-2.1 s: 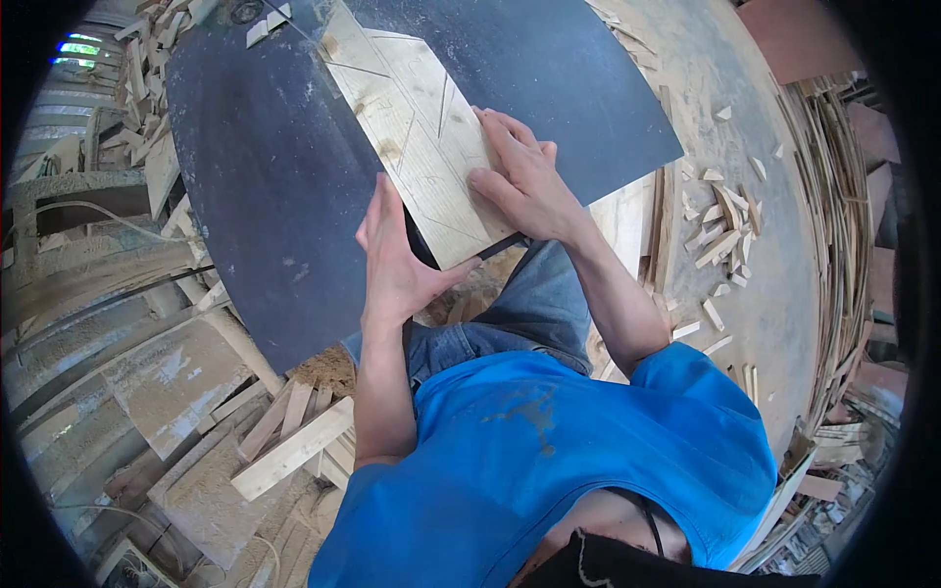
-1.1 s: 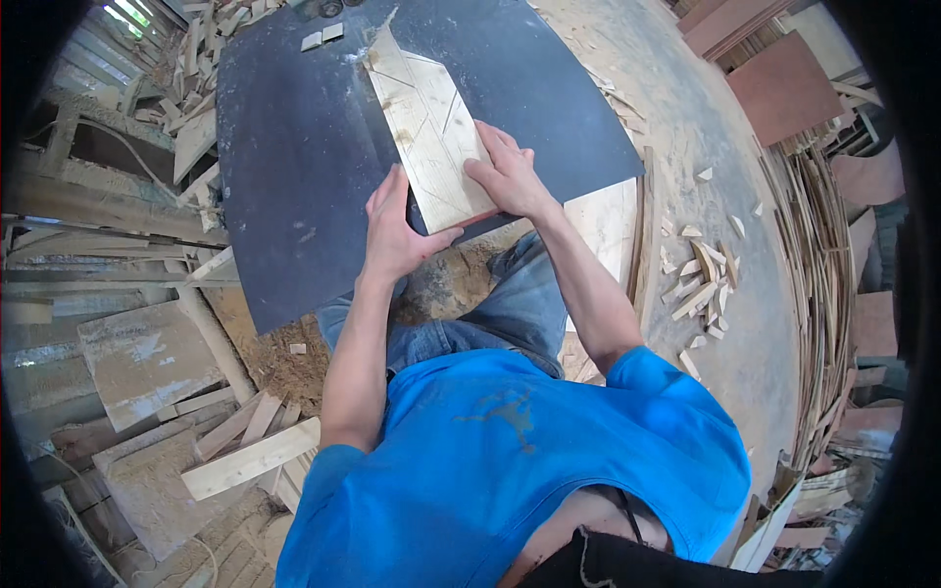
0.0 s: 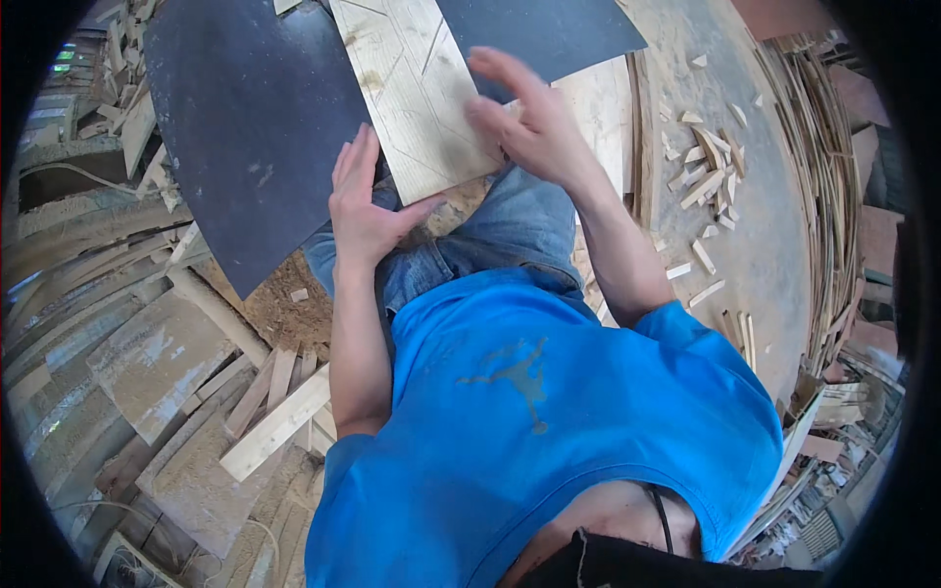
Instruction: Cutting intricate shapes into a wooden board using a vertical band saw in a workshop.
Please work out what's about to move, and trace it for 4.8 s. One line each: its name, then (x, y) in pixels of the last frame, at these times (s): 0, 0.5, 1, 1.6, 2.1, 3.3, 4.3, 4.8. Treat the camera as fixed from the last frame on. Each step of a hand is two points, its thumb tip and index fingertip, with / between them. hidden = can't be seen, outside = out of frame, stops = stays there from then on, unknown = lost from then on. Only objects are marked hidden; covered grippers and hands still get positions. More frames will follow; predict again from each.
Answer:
pale wooden board with pencil lines and saw cuts: (412, 81) (411, 53) (409, 61) (408, 50) (387, 25) (378, 23) (383, 18) (386, 17)
left hand: (440, 199)/(376, 124) (439, 188)/(381, 115) (439, 199)/(381, 124) (442, 190)/(379, 112) (439, 152)/(367, 85) (425, 145)/(360, 80) (433, 142)/(364, 79) (431, 141)/(369, 75)

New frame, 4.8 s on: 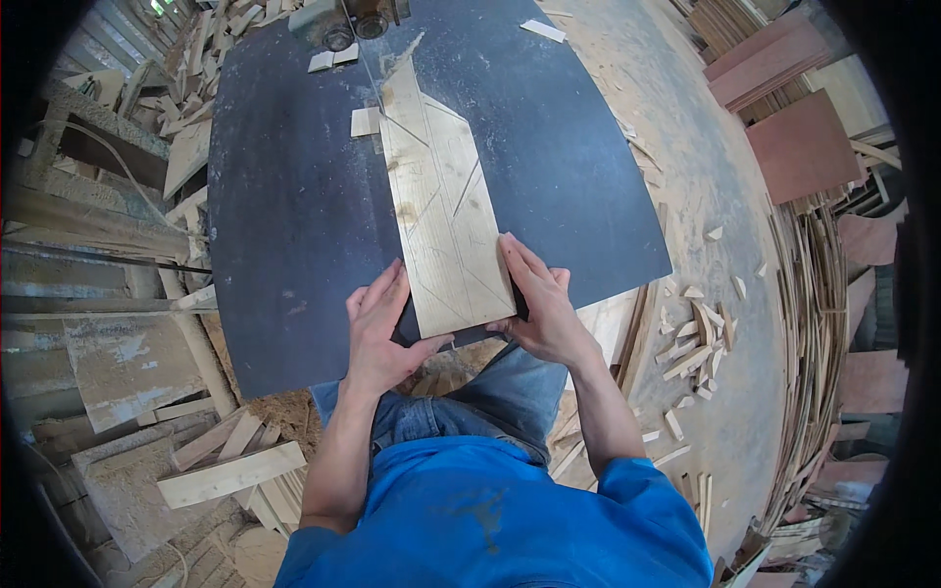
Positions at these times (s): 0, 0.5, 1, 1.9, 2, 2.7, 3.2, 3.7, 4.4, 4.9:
pale wooden board with pencil lines and saw cuts: (443, 203) (442, 196) (443, 191) (443, 182) (444, 180) (442, 166) (439, 164) (441, 161) (441, 155) (437, 147)
left hand: (448, 343)/(411, 264) (454, 337)/(413, 258) (452, 330)/(415, 252) (454, 320)/(417, 241) (454, 319)/(416, 240) (452, 306)/(416, 241) (450, 299)/(415, 239) (445, 295)/(422, 239) (441, 283)/(418, 233) (437, 274)/(416, 237)
right hand: (491, 329)/(506, 240) (498, 321)/(509, 231) (497, 315)/(507, 223) (499, 299)/(508, 209) (499, 298)/(508, 208) (494, 288)/(505, 196) (489, 282)/(501, 190) (496, 275)/(503, 186) (492, 262)/(501, 176) (487, 255)/(498, 170)

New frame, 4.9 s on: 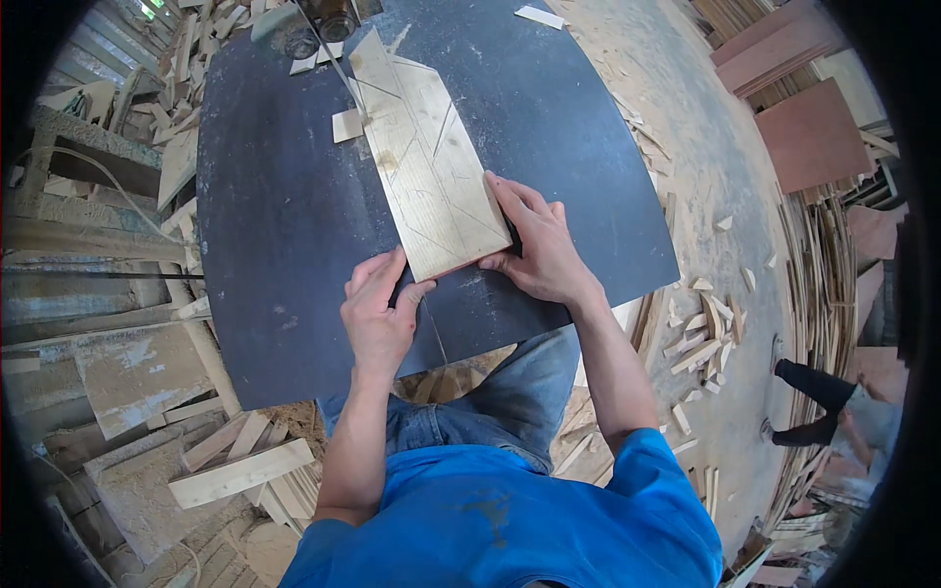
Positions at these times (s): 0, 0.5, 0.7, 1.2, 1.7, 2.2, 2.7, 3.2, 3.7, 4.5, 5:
pale wooden board with pencil lines and saw cuts: (425, 153) (421, 147) (421, 144) (417, 140) (415, 148) (415, 144) (415, 140) (411, 133) (410, 130) (410, 126) (409, 121)
left hand: (430, 287)/(406, 249) (426, 275)/(405, 246) (424, 273)/(404, 243) (419, 266)/(399, 238) (415, 274)/(398, 245) (414, 266)/(397, 238) (416, 260)/(397, 233) (412, 251)/(394, 229) (410, 243)/(393, 225) (405, 236)/(391, 226) (401, 227)/(389, 226)
right hand: (482, 267)/(491, 175) (476, 258)/(488, 169) (475, 255)/(489, 166) (472, 250)/(487, 163) (471, 260)/(481, 173) (471, 249)/(480, 166) (469, 241)/(480, 156) (466, 234)/(477, 150) (464, 227)/(475, 144) (461, 219)/(474, 138) (458, 214)/(471, 133)

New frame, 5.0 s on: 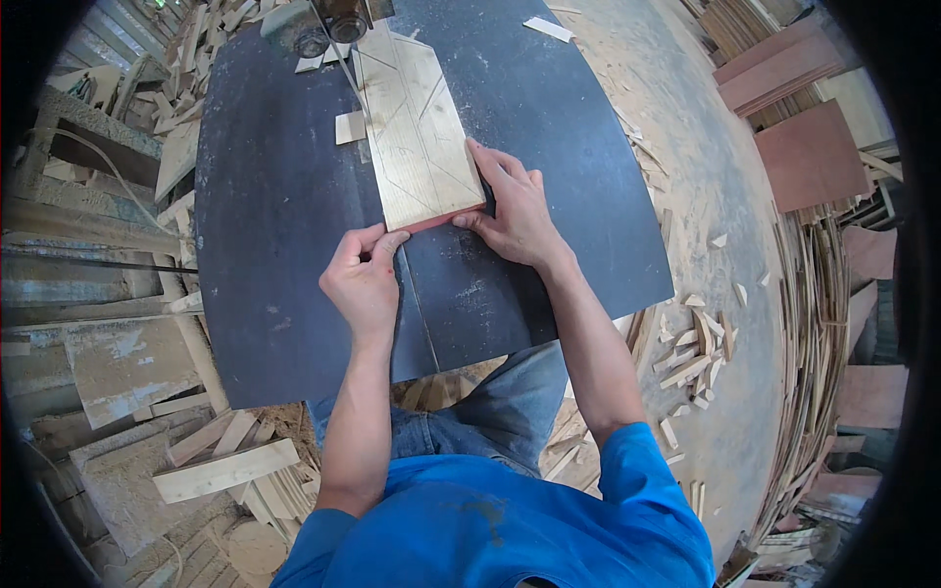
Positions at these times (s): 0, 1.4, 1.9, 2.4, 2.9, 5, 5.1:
pale wooden board with pencil lines and saw cuts: (412, 126) (409, 111) (402, 104) (406, 116) (409, 111) (405, 97) (405, 95)
left hand: (398, 232)/(386, 230) (396, 211)/(378, 218) (388, 205)/(374, 209) (347, 62)/(344, 52) (365, 56)/(358, 41) (358, 42)/(361, 43) (358, 42)/(360, 44)
right hand: (456, 222)/(473, 141) (451, 204)/(470, 134) (452, 191)/(470, 141) (460, 190)/(467, 151) (460, 191)/(468, 151) (452, 161)/(458, 127) (451, 160)/(458, 127)

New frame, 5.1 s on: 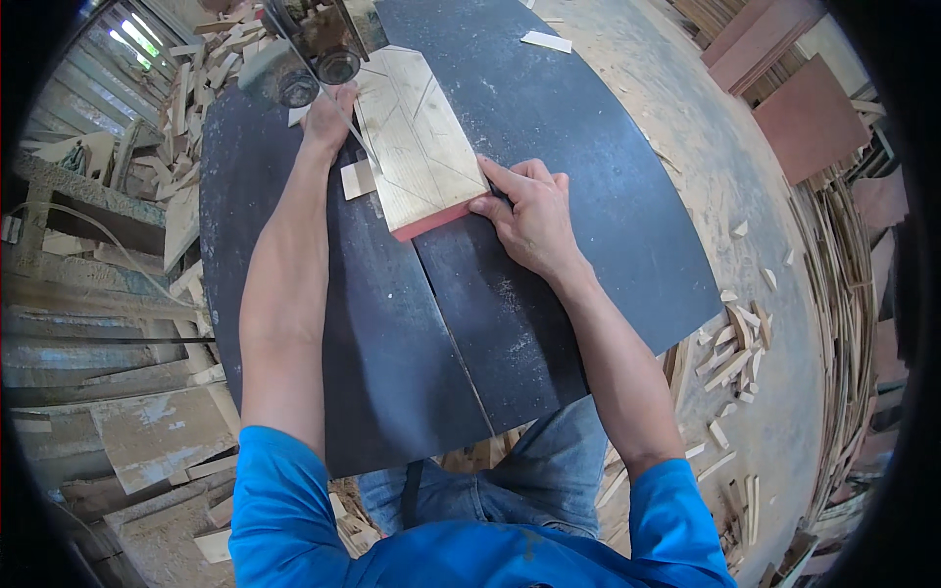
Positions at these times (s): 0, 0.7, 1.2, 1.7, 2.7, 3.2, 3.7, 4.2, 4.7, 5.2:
pale wooden board with pencil lines and saw cuts: (412, 135) (412, 132) (403, 127) (408, 147) (492, 372) (467, 364) (455, 375) (443, 382) (447, 380) (452, 379)
left hand: (351, 83)/(354, 85) (355, 82)/(347, 76) (347, 85)/(343, 73) (311, 103)/(312, 104) (472, 488)/(412, 432) (450, 470)/(350, 419) (382, 472)/(316, 397) (308, 399)/(286, 353) (302, 349)/(289, 324) (302, 347)/(288, 322)
right hand: (476, 203)/(477, 165) (474, 195)/(473, 162) (379, 240)/(453, 141) (401, 263)/(457, 210) (493, 510)/(515, 480) (545, 445)/(561, 411) (569, 363)/(609, 257) (578, 408)/(619, 353) (566, 427)/(582, 364) (568, 422)/(598, 364)

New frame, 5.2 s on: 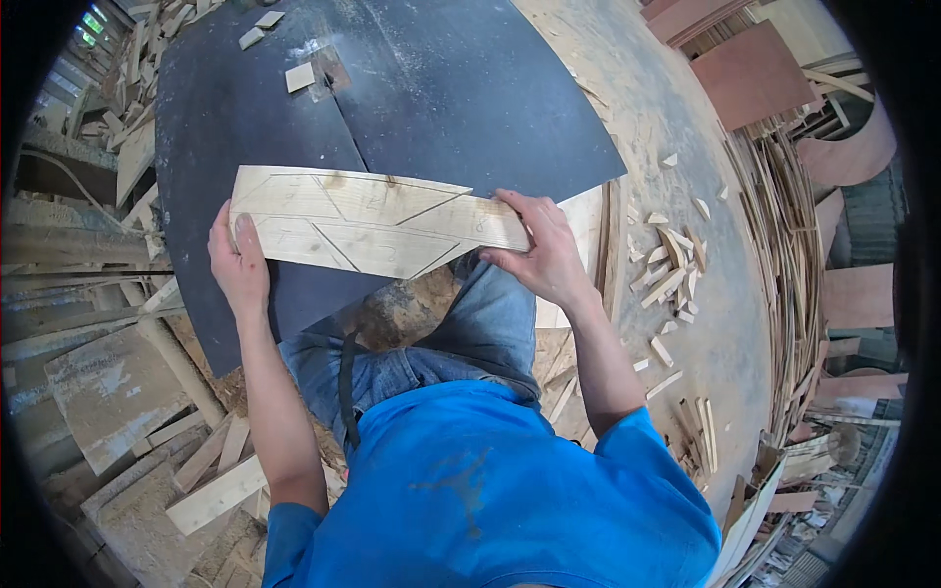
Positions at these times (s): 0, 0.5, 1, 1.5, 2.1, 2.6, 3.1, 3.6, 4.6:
pale wooden board with pencil lines and saw cuts: (375, 220) (373, 221) (373, 221) (375, 220) (373, 220) (372, 221) (371, 220) (370, 204) (367, 245)
left hand: (245, 218)/(234, 203) (246, 220)/(234, 205) (246, 219)/(233, 204) (246, 222)/(232, 209) (246, 222)/(233, 209) (245, 222)/(233, 208) (246, 223)/(233, 208) (309, 322)/(273, 229) (381, 335)/(340, 295)
right hand: (485, 256)/(503, 195) (506, 256)/(524, 223) (518, 254)/(528, 228) (513, 253)/(531, 227) (492, 249)/(521, 207) (491, 247)/(519, 205) (497, 252)/(523, 222) (508, 157)/(534, 143) (432, 325)/(429, 319)

